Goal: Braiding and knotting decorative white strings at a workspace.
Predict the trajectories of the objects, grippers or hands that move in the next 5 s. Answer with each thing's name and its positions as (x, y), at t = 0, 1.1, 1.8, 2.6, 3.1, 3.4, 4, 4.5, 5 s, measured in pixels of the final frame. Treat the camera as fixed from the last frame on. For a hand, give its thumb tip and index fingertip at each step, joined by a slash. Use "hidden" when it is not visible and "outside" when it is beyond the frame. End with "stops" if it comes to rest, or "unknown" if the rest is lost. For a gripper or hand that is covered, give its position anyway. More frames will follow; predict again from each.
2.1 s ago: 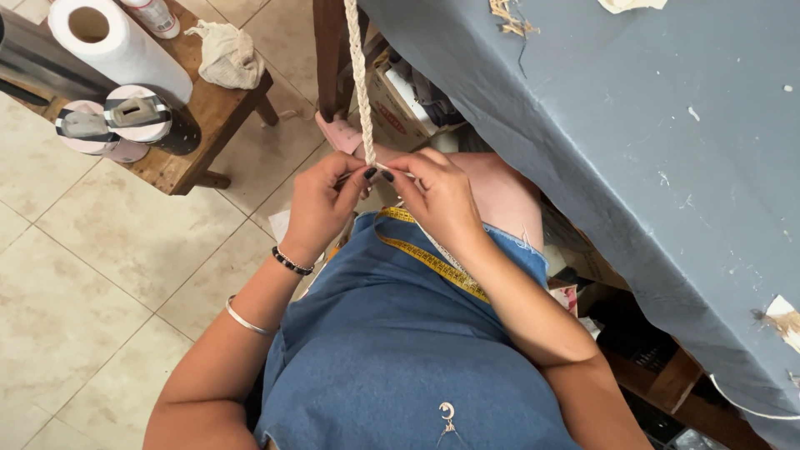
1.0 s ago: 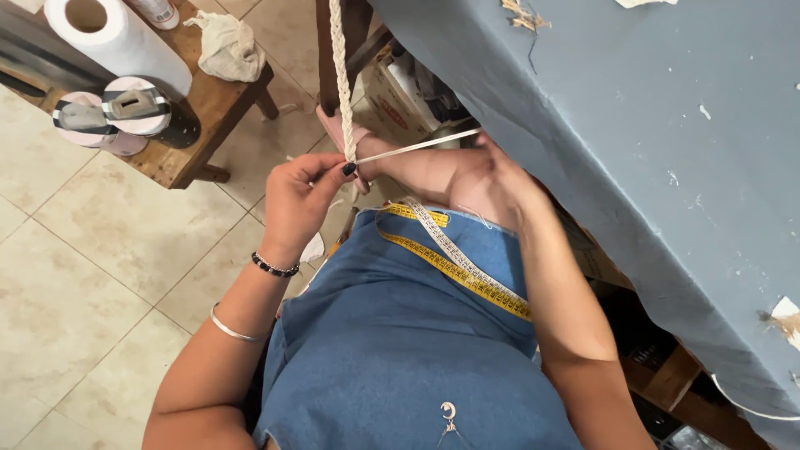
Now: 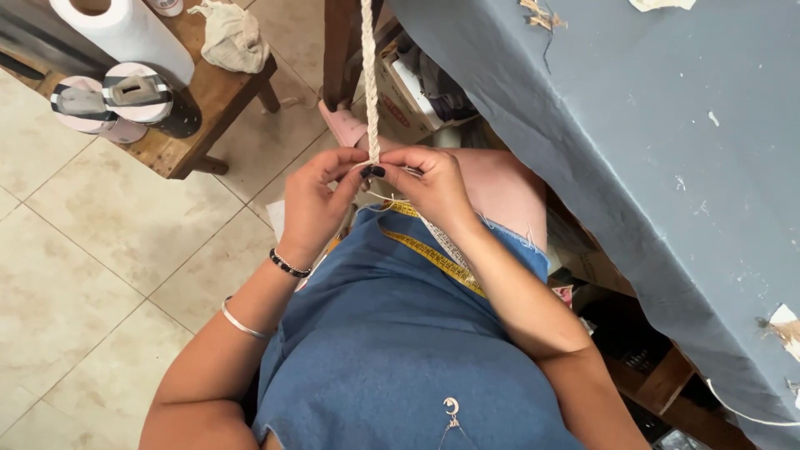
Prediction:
left hand: (365, 166)/(366, 154) (389, 190)/(379, 185) (386, 169)/(388, 169) (376, 172)/(377, 169) (375, 178)/(375, 171) (382, 186)/(380, 185) (392, 198)/(379, 192) (379, 172)/(379, 168) (378, 179)/(383, 171)
right hand: (377, 169)/(378, 159) (385, 174)/(388, 164) (393, 185)/(387, 198) (392, 169)/(385, 161) (385, 172)/(384, 161) (386, 172)/(384, 161) (388, 178)/(390, 169) (398, 188)/(390, 189) (395, 190)/(393, 184)

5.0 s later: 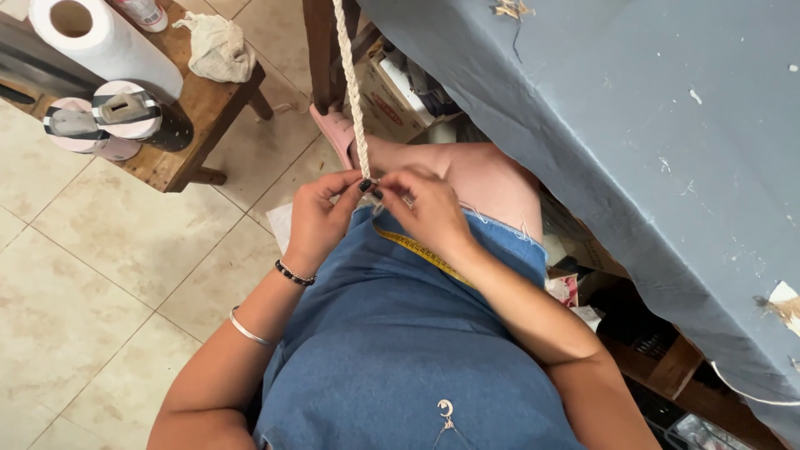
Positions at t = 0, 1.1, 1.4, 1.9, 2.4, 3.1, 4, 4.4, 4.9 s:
braided white cord: (355, 100) (357, 110) (353, 107) (352, 98) (352, 79) (354, 95) (338, 89) (351, 105) (356, 122)
left hand: (364, 181)/(369, 172) (363, 186)/(361, 178) (364, 198)/(363, 199) (374, 195)/(364, 195) (370, 184)/(370, 180) (365, 186)/(362, 179) (348, 187)/(350, 183) (360, 189)/(359, 181) (364, 198)/(362, 176)
right hand: (382, 191)/(380, 185) (369, 184)/(372, 168) (368, 184)/(370, 170) (370, 187)/(370, 173) (382, 189)/(380, 175) (374, 204)/(370, 205) (339, 71)/(320, 59) (366, 165)/(353, 164) (371, 195)/(372, 183)

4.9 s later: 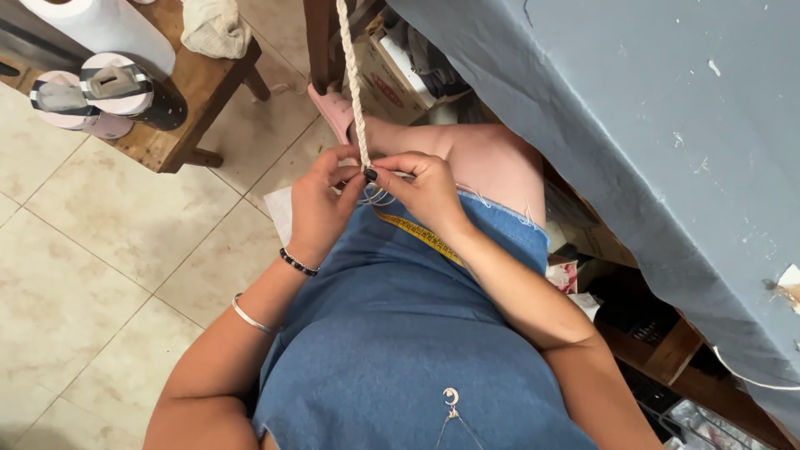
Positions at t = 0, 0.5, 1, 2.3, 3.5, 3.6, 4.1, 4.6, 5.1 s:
left hand: (364, 178)/(362, 154) (369, 194)/(368, 189) (382, 192)/(371, 189) (355, 173)/(358, 172) (354, 182)/(349, 163) (354, 181)/(348, 165) (361, 189)/(361, 193) (366, 194)/(352, 200) (360, 181)/(356, 169)
right hand: (371, 174)/(372, 162) (370, 174)/(372, 162) (375, 176)/(375, 165) (404, 162)/(403, 136) (366, 175)/(365, 168) (367, 176)/(366, 167) (365, 179)/(365, 167) (367, 186)/(367, 173) (375, 177)/(373, 171)

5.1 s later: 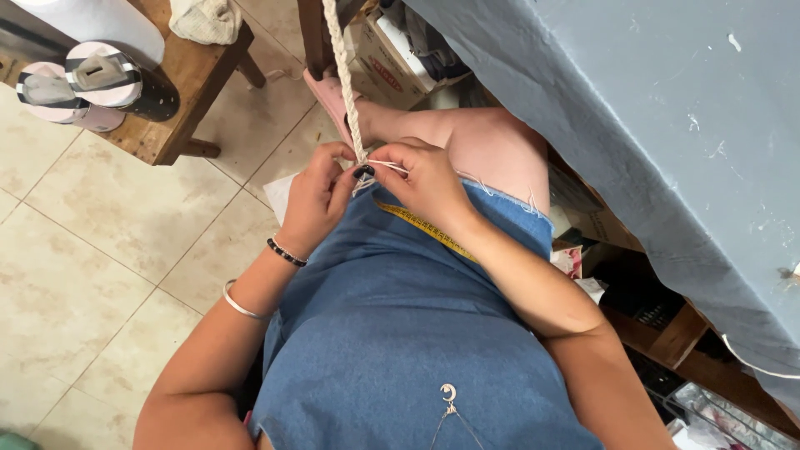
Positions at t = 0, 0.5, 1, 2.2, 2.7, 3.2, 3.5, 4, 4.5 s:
left hand: (356, 172)/(352, 159) (360, 162)/(364, 159) (367, 171)/(369, 162) (352, 176)/(353, 168) (371, 195)/(367, 198) (361, 175)/(352, 163) (365, 165)/(365, 167) (358, 177)/(360, 175) (352, 177)/(351, 172)
right hand: (371, 167)/(369, 161) (374, 176)/(375, 181) (367, 182)/(372, 185) (366, 169)/(364, 157) (368, 177)/(367, 167) (375, 175)/(374, 166) (385, 172)/(380, 174) (379, 178)/(375, 172) (366, 168)/(360, 158)

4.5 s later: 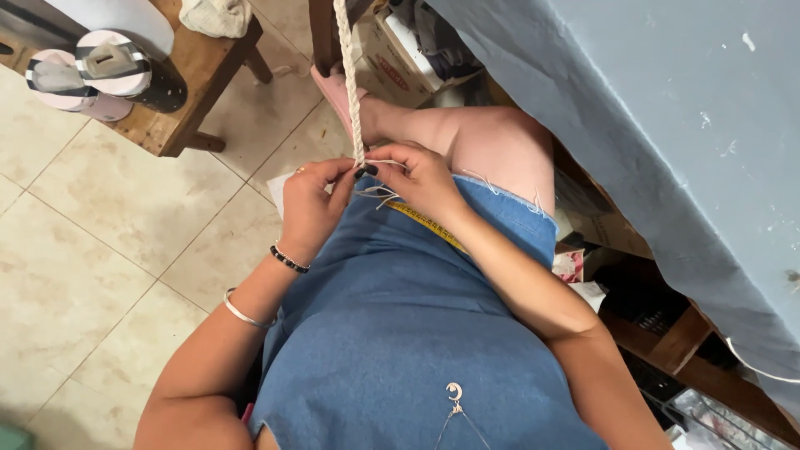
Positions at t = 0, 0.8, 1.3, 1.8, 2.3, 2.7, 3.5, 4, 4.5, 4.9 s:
left hand: (359, 171)/(359, 166) (378, 194)/(379, 194) (376, 188)/(364, 182) (363, 162)/(364, 163) (376, 176)/(376, 168) (364, 173)/(362, 164) (366, 177)/(365, 168) (365, 185)/(364, 184) (373, 191)/(369, 189) (363, 174)/(364, 169)
right hand: (374, 161)/(368, 152) (375, 169)/(371, 157) (377, 173)/(377, 162) (382, 173)/(377, 173) (367, 185)/(366, 191) (373, 176)/(371, 163) (371, 169)/(369, 159) (375, 171)/(375, 159) (372, 178)/(374, 168) (376, 174)/(378, 168)

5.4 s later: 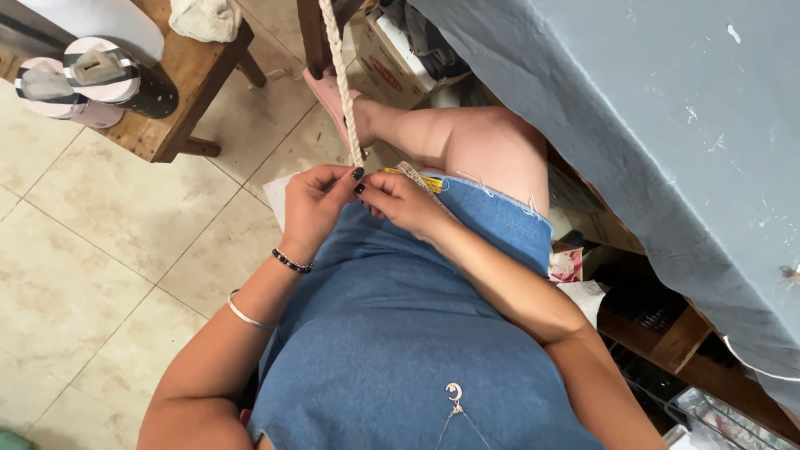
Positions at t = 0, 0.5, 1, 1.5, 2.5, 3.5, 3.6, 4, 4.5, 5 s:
braided white cord: (346, 98) (340, 101) (341, 103) (341, 103) (342, 103) (335, 104) (328, 107) (343, 113) stops
left hand: (358, 171)/(358, 172) (355, 179)/(354, 173) (348, 180)/(348, 169) (353, 189)/(355, 189) (352, 175)/(351, 177) (345, 182)/(346, 177) (340, 178)/(342, 173) (350, 181)/(350, 171) (354, 184)/(354, 177) (359, 191)/(359, 197)
right hand: (359, 188)/(360, 200) (364, 183)/(357, 156) (358, 178)/(358, 167) (360, 176)/(360, 163) (367, 180)/(366, 170) (367, 182)/(359, 176) (385, 161)/(373, 163) (375, 158)/(369, 126) (361, 178)/(362, 167) (359, 184)/(362, 172)

